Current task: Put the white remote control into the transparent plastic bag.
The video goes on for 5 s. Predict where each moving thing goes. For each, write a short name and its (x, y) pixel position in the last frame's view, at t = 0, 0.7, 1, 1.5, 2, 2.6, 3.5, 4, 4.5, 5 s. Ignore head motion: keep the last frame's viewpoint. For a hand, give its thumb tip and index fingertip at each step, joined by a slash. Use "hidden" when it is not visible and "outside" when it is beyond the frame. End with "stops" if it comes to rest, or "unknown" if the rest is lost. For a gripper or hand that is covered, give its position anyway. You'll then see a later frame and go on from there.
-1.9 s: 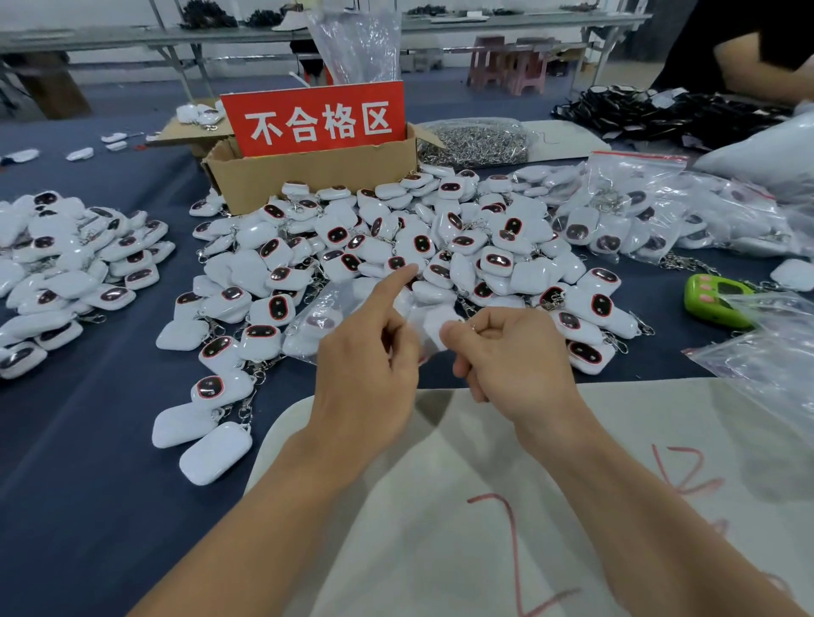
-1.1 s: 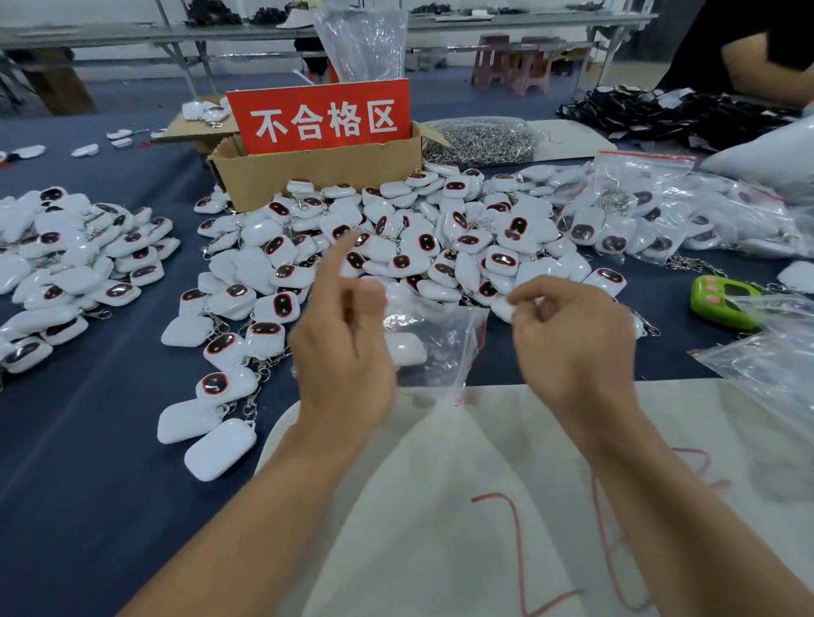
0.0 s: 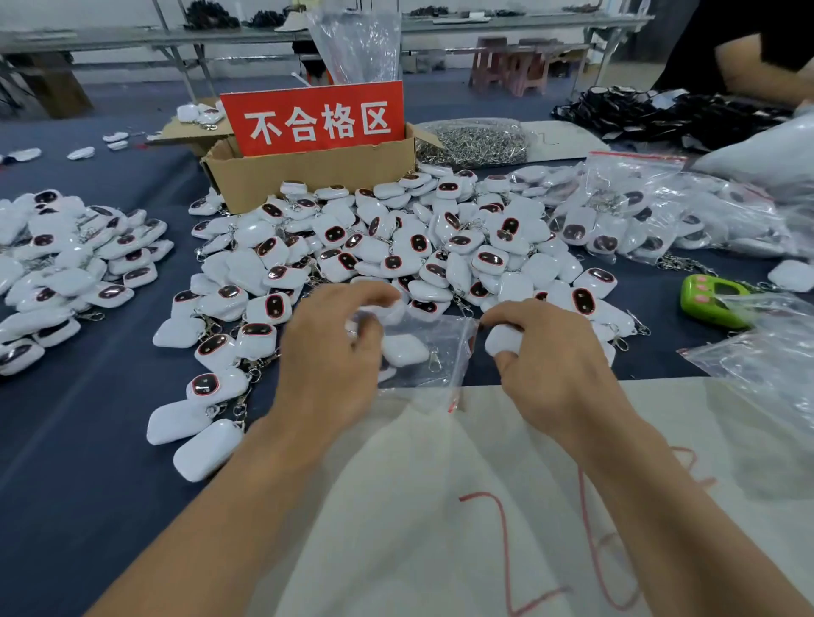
transparent plastic zip bag: (417, 356) (366, 354) (358, 354) (326, 348) (326, 348) (326, 348) (326, 348) (326, 348) (344, 340) (400, 353)
white keychain remote control: (505, 341) (514, 351) (512, 329) (485, 337) (468, 331) (471, 327) (462, 322) (457, 315) (447, 329) (403, 373)
left hand: (365, 316)/(395, 289) (419, 355)/(437, 348) (411, 349)/(425, 341) (468, 329)/(469, 293) (452, 331)/(461, 296) (443, 345)/(450, 295) (436, 336)/(446, 302) (439, 311)/(422, 260) (438, 338)/(449, 265) (290, 300)/(293, 249)
right hand: (508, 356)/(477, 331) (498, 338)/(486, 311) (506, 313)/(488, 285) (464, 314)/(445, 328) (466, 329)/(438, 328) (462, 354)/(440, 341) (464, 327)/(463, 313) (474, 304)/(474, 329) (458, 333)/(453, 346) (538, 321)/(518, 280)

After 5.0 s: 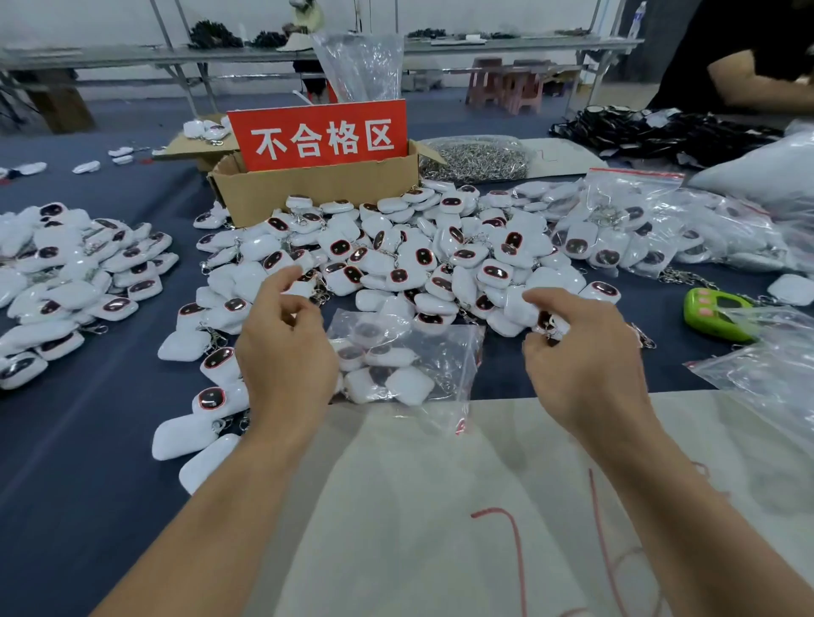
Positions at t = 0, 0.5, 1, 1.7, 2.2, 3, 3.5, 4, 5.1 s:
white keychain remote control: (551, 324) (514, 339) (510, 332) (541, 320) (499, 362) (464, 349) (463, 345) (462, 343) (479, 324)
left hand: (299, 314)/(302, 263) (327, 343)/(377, 336) (326, 314)/(347, 304) (467, 355)/(459, 379) (495, 352)/(497, 338) (452, 345)/(460, 349) (454, 345)/(459, 329) (441, 355)/(460, 324) (463, 338)/(438, 369)
right hand: (545, 334)/(524, 294) (518, 360)/(506, 317) (502, 324)/(508, 332) (507, 367)/(506, 324) (458, 420)/(471, 426) (466, 332)/(449, 367) (458, 361)/(442, 369) (472, 358)/(478, 340) (492, 316)/(491, 347)

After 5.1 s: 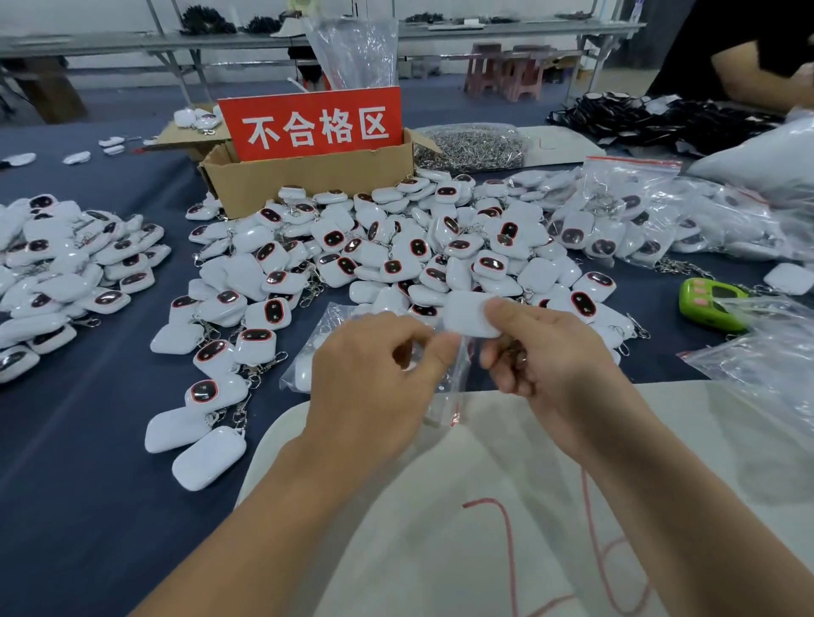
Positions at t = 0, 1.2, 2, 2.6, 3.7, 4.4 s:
transparent plastic zip bag: (328, 346) (398, 358) (395, 358) (396, 358) (373, 358) (373, 358)
white keychain remote control: (472, 314) (413, 365) (413, 365) (413, 365) hidden hidden
white keychain remote control: (576, 304) (547, 319) (535, 310) (529, 316) (451, 319) (456, 344)
left hand: (454, 328)/(431, 360) (304, 352)/(350, 318) (299, 351)/(345, 317) (362, 362)/(401, 337) (449, 329)/(445, 289) (443, 337)/(468, 307)
right hand: (485, 306)/(483, 338) (550, 347)/(533, 307) (536, 314)/(508, 301) (528, 317)/(502, 306) (460, 345)/(475, 314) (459, 331)/(453, 342)

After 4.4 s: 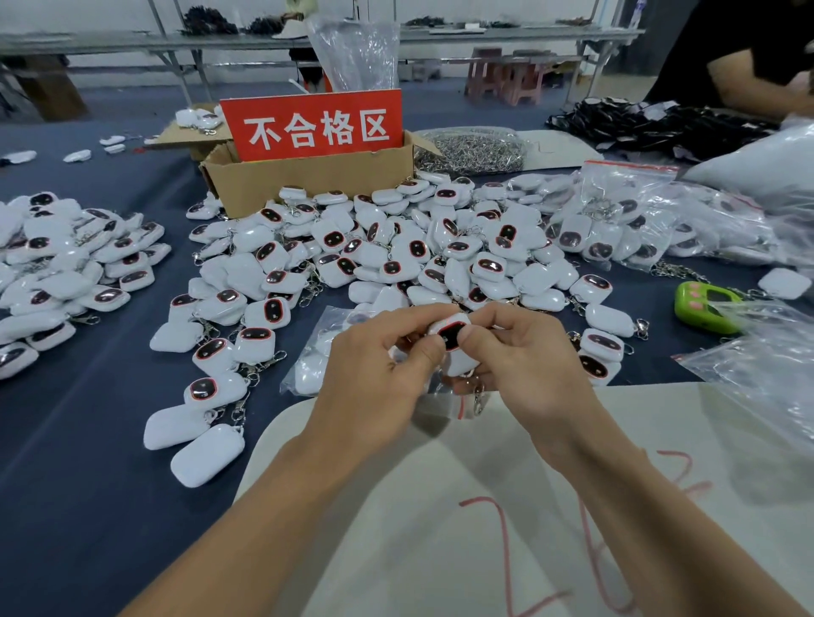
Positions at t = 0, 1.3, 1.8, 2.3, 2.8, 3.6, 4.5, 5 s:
transparent plastic zip bag: (324, 354) (324, 354) (324, 354) (367, 342) (399, 355) (402, 360) (411, 360) (413, 361)
white keychain remote control: (454, 343) (449, 327) (478, 309) (470, 345) hidden hidden hidden hidden
left hand: (441, 337)/(466, 307) (436, 347)/(445, 284) (393, 285)/(411, 311) (466, 381)/(422, 400) (378, 308)/(390, 327) (333, 337)/(371, 321) (413, 371)/(413, 280) (417, 383)/(395, 266)
right hand: (457, 331)/(450, 343) (462, 336)/(450, 303) (487, 325)/(498, 329) (480, 361)/(474, 350) (481, 370)/(475, 375) (530, 347)/(525, 281) (529, 351)/(511, 303) (528, 352)/(511, 306)

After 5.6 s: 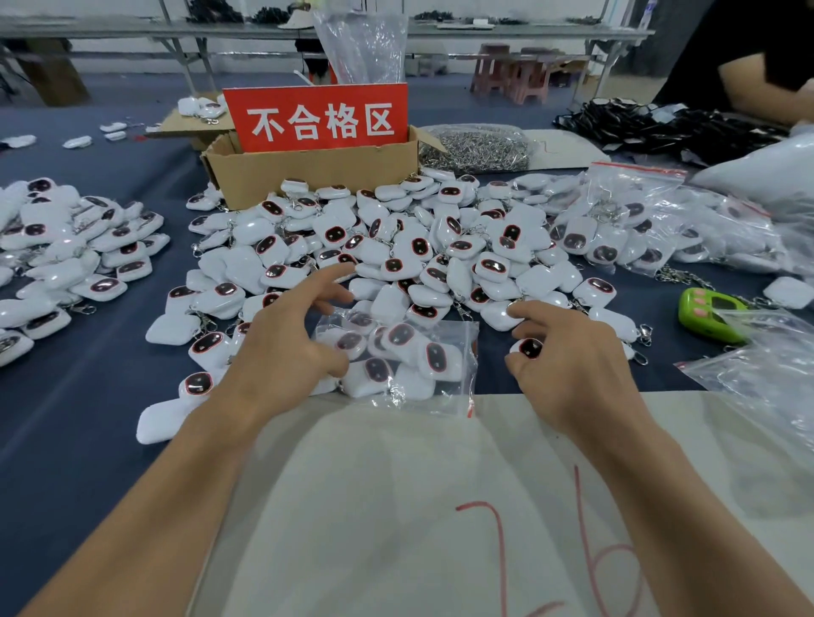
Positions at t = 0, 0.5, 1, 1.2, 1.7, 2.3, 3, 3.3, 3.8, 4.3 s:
transparent plastic zip bag: (397, 361) (397, 361) (397, 361) (397, 361) (397, 361) (397, 361) (397, 361) (397, 361) (397, 361) (361, 338)
white keychain remote control: (528, 349) (524, 346) (522, 346) (500, 330) (459, 347) (449, 343) (458, 330) (454, 325) (459, 334) (461, 331)
left hand: (334, 371)/(360, 277) (413, 355)/(406, 274) (421, 371)/(432, 276) (442, 345)/(435, 269) (452, 347)/(466, 308) (456, 331)/(455, 311) (442, 351)/(440, 322) (435, 344)/(442, 295) (445, 320)/(439, 340) (441, 350)/(414, 382)
right hand: (516, 349)/(510, 308) (515, 344)/(509, 311) (518, 344)/(521, 333) (489, 314)/(507, 313) (463, 342)/(438, 330) (452, 360)/(455, 281) (490, 332)/(465, 310) (478, 332)/(463, 302) (473, 320)/(473, 348) (474, 329)/(473, 334)

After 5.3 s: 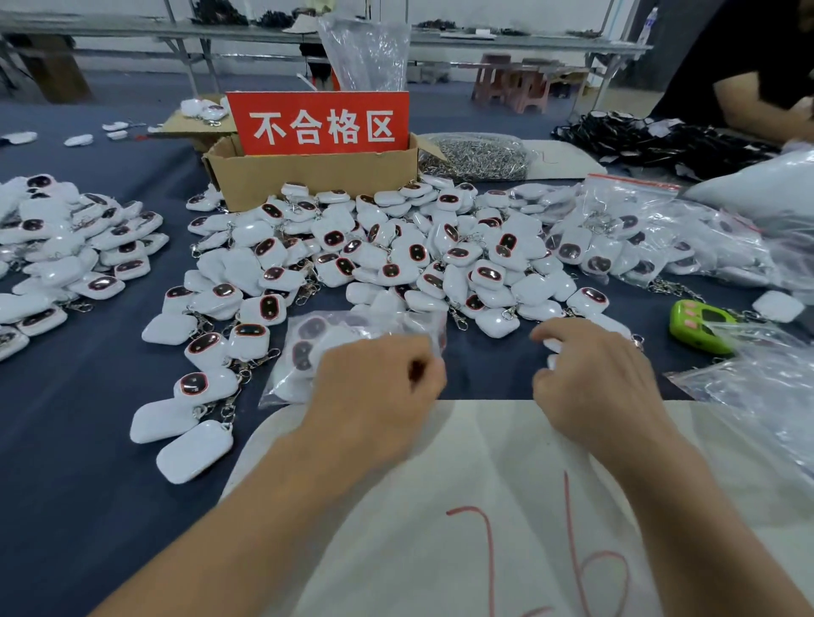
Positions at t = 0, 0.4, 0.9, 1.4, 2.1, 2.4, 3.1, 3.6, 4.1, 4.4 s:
transparent plastic zip bag: (350, 343) (331, 345) (318, 347) (318, 347) (318, 347) (318, 347) (318, 347) (332, 343) stops
white keychain remote control: (555, 346) (510, 326) (455, 339) (451, 351) (443, 340) (447, 339) (462, 336) (470, 334) hidden hidden
left hand: (435, 354)/(408, 385) (400, 353)/(396, 352) (450, 348)/(439, 341) (442, 343)/(446, 353) (433, 338)/(440, 339) (443, 342)/(448, 305) (448, 344)/(454, 304) (442, 360)/(422, 294) (414, 346)/(441, 283) (419, 360)/(441, 304)
right hand: (548, 373)/(531, 332) (509, 336)/(504, 305) (462, 349)/(466, 303) (456, 348)/(446, 355) (440, 360)/(430, 341) (447, 354)/(431, 338) (468, 322)/(460, 315) (483, 319)/(486, 302) (432, 387)/(406, 385) (512, 335)/(488, 328)

